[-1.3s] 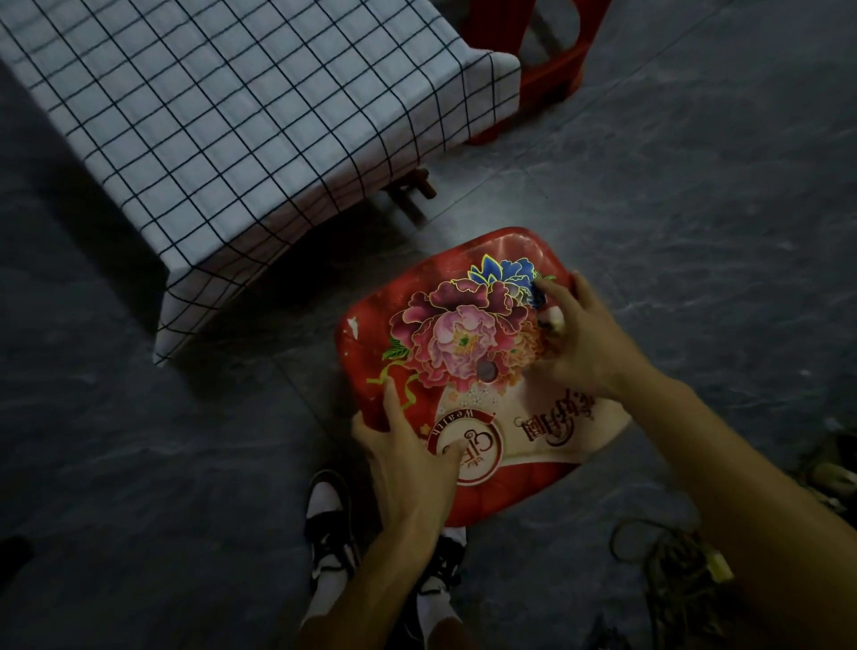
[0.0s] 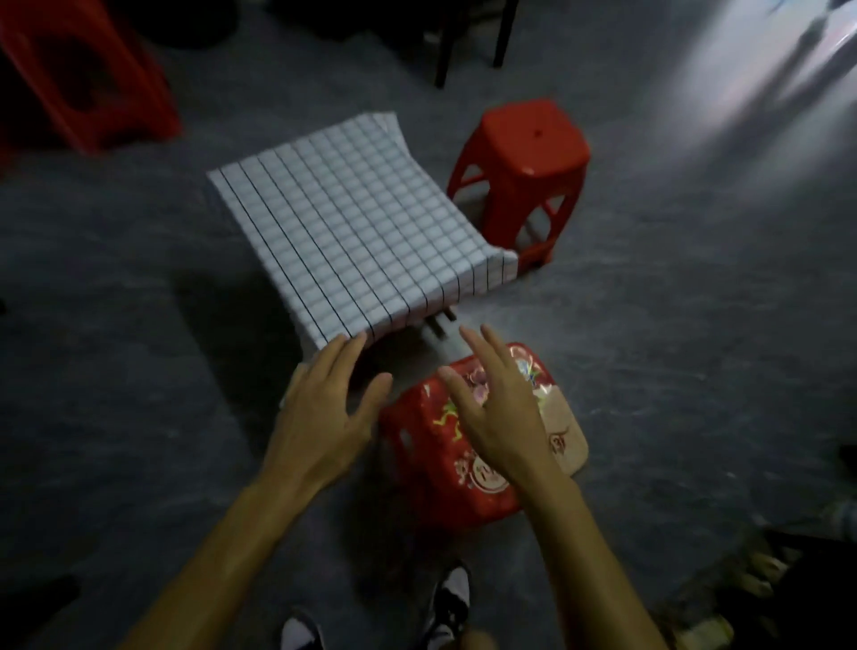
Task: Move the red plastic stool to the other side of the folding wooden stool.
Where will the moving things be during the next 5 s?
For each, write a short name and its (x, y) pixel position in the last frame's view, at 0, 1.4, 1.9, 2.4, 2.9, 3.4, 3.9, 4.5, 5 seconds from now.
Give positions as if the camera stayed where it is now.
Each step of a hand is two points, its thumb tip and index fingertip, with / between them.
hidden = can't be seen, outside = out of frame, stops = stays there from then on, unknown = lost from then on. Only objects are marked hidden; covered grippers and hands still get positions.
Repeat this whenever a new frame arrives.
right hand: (442, 368)/(463, 320) outside outside outside outside outside outside outside outside

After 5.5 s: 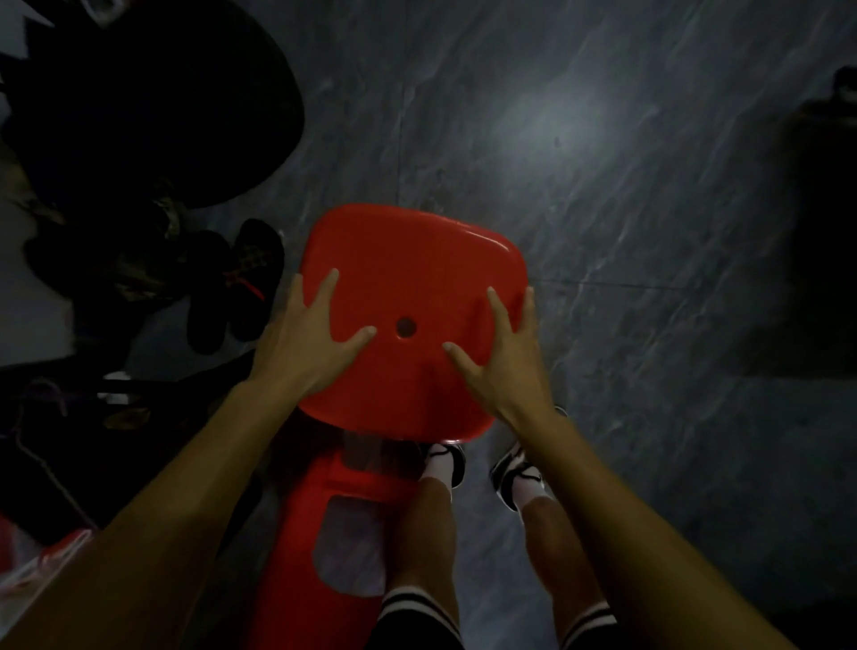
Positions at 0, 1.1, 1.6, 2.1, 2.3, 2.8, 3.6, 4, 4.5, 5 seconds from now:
plain red plastic stool: (407, 326) (551, 351) (781, 405) outside outside outside outside outside outside outside
left hand: (375, 325)/(330, 263) (581, 376)/(573, 229) outside outside outside outside outside outside outside outside
right hand: (444, 342)/(495, 283) (634, 388)/(766, 329) outside outside outside outside outside outside outside outside

